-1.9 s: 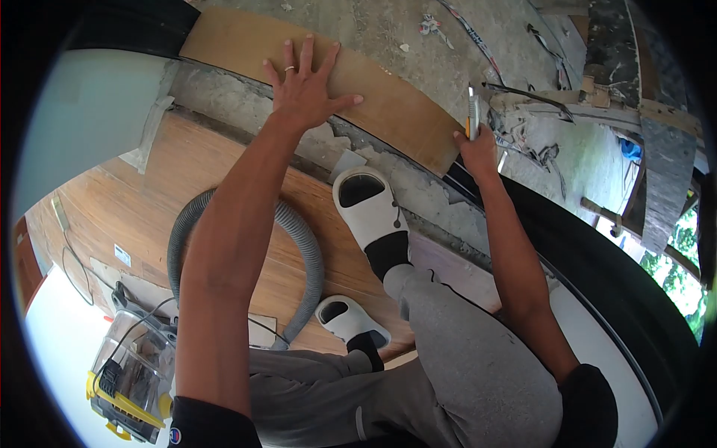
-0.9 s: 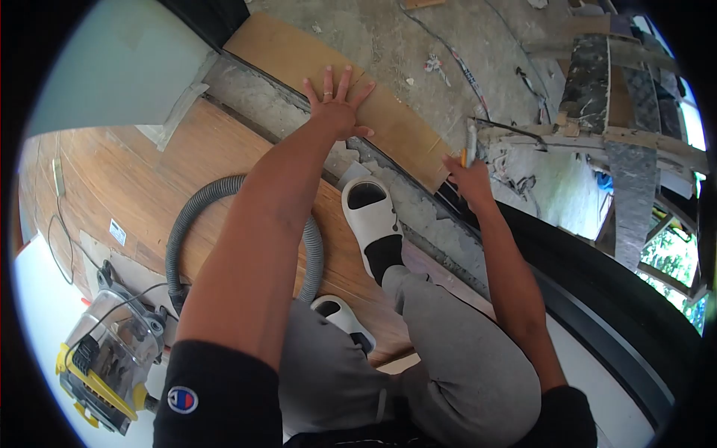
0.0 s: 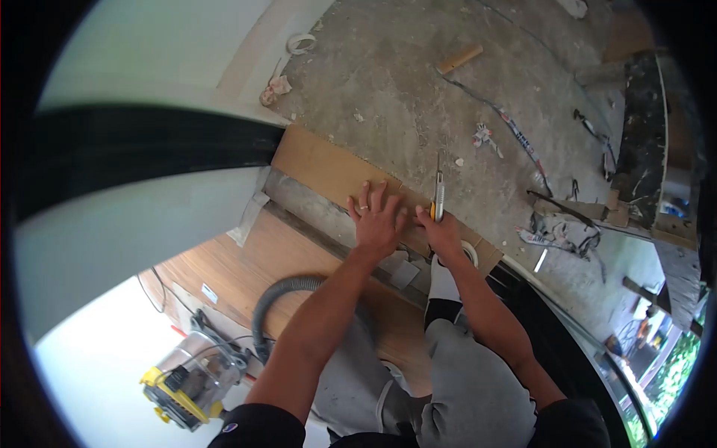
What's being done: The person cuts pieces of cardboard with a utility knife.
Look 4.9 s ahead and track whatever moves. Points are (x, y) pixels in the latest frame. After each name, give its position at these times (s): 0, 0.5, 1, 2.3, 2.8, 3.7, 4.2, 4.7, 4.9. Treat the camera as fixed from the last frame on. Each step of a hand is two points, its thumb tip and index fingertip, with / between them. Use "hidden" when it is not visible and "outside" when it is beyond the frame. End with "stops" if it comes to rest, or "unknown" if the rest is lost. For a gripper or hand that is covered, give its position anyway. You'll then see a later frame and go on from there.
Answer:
yellow and silver utility knife: (438, 198) (436, 200) (432, 202) (409, 207) (406, 208) (402, 206) (405, 206) (388, 199) (384, 201)
left hand: (405, 214)/(398, 191) (406, 202)/(390, 187) (398, 197)/(384, 179) unknown
right hand: (417, 208)/(420, 218) (417, 208)/(424, 219) (425, 216)/(441, 210) (419, 227)/(418, 199) (414, 222)/(415, 197) (415, 224)/(413, 197) (418, 223)/(417, 198) (397, 207)/(406, 197) (393, 208)/(409, 203)

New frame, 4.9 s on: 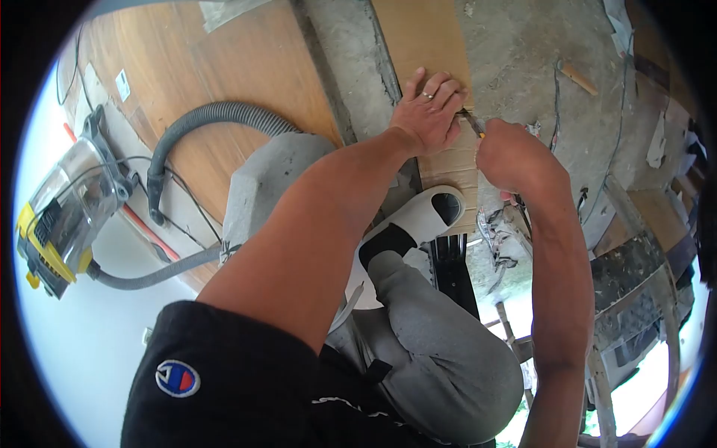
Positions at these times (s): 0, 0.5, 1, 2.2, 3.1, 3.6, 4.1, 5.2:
yellow and silver utility knife: (476, 127) (472, 131) (474, 146) (472, 144) (476, 155) (475, 153) (473, 157) (478, 164)
right hand: (485, 147)/(495, 154) (487, 160)/(489, 158) (484, 176)/(493, 160) (476, 179)/(487, 153) (474, 177)/(487, 180) (475, 184)/(484, 177) (464, 189)/(474, 183) (476, 197)/(484, 190)

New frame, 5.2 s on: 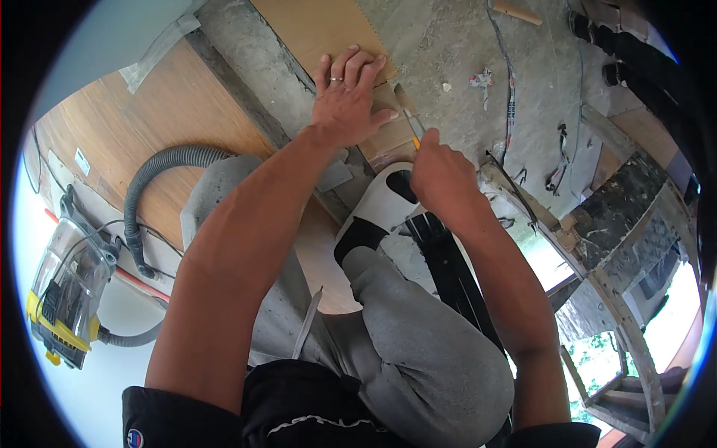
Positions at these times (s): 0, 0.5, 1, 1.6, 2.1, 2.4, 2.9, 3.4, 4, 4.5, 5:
yellow and silver utility knife: (416, 129) (420, 140) (422, 144) (423, 151) (427, 163) (424, 160) (425, 167) (446, 293) (450, 407) hidden hidden
left hand: (393, 113)/(382, 58) (393, 113)/(381, 58) (392, 112)/(382, 59) (390, 116)/(383, 65) (389, 128)/(381, 81) (388, 131)/(380, 83) (397, 131)/(385, 84) (399, 182)/(407, 159) (385, 180)/(399, 160) (377, 140)/(390, 120) (387, 168)/(396, 139)
right hand: (425, 164)/(432, 154) (428, 176)/(436, 166) (431, 177)/(437, 169) (429, 185)/(437, 173) (437, 197)/(445, 183) (434, 195)/(442, 181) (432, 197)/(439, 186) (420, 194)/(429, 179) (437, 419)/(444, 415) outside outside

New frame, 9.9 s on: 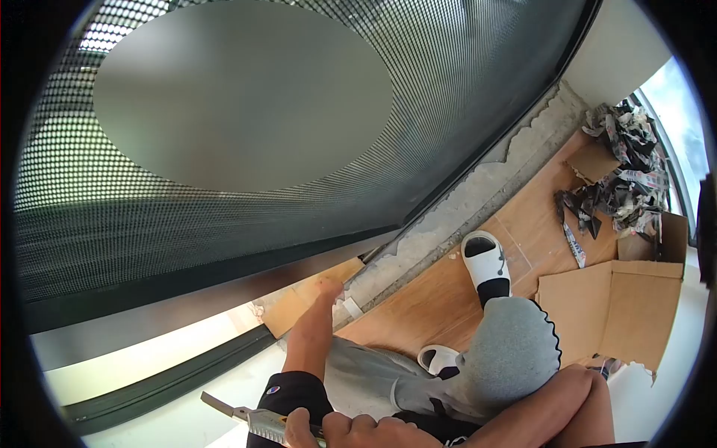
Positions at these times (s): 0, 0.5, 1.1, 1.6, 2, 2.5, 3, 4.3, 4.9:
yellow and silver utility knife: (267, 424) (265, 430) (264, 426) (298, 409) (298, 402) (222, 372) (259, 300) (301, 276) (302, 278)
left hand: (339, 287)/(337, 289) (339, 283)/(338, 282) (336, 290)/(336, 291) (341, 291)/(340, 289) (339, 291)/(332, 280) (332, 298)/(319, 282) (331, 298)/(316, 284) (326, 276)/(310, 292) (323, 277)/(309, 290)
right hand: outside/(311, 418) outside/(304, 426) outside/(305, 423) (328, 436)/(332, 410) (310, 425)/(308, 403) (227, 386)/(229, 372) (264, 308)/(268, 296) (312, 275)/(300, 272) (309, 276)/(300, 274)

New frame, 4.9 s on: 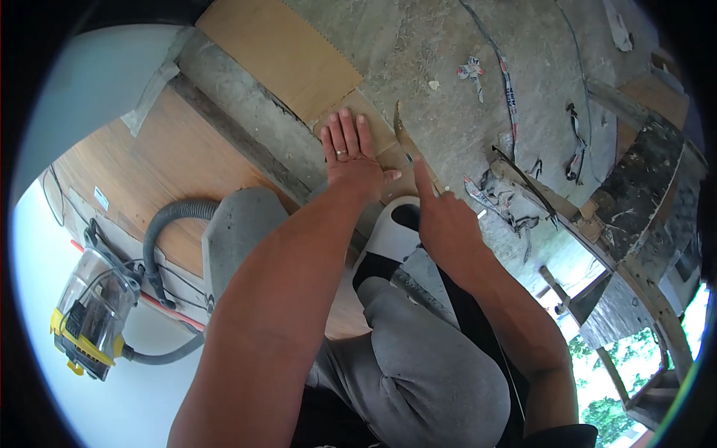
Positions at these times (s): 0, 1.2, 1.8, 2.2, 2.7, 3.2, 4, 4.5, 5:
yellow and silver utility knife: (412, 161) hidden hidden hidden hidden hidden (476, 155) (475, 111) (482, 170)
right hand: (430, 212)/(425, 162) (442, 223)/(435, 179) (450, 238)/(446, 195) (450, 235)/(447, 196) (458, 247)/(455, 210) (457, 246)/(456, 208) (472, 175)/(488, 155) (478, 135)/(475, 129) (476, 182)/(472, 188)

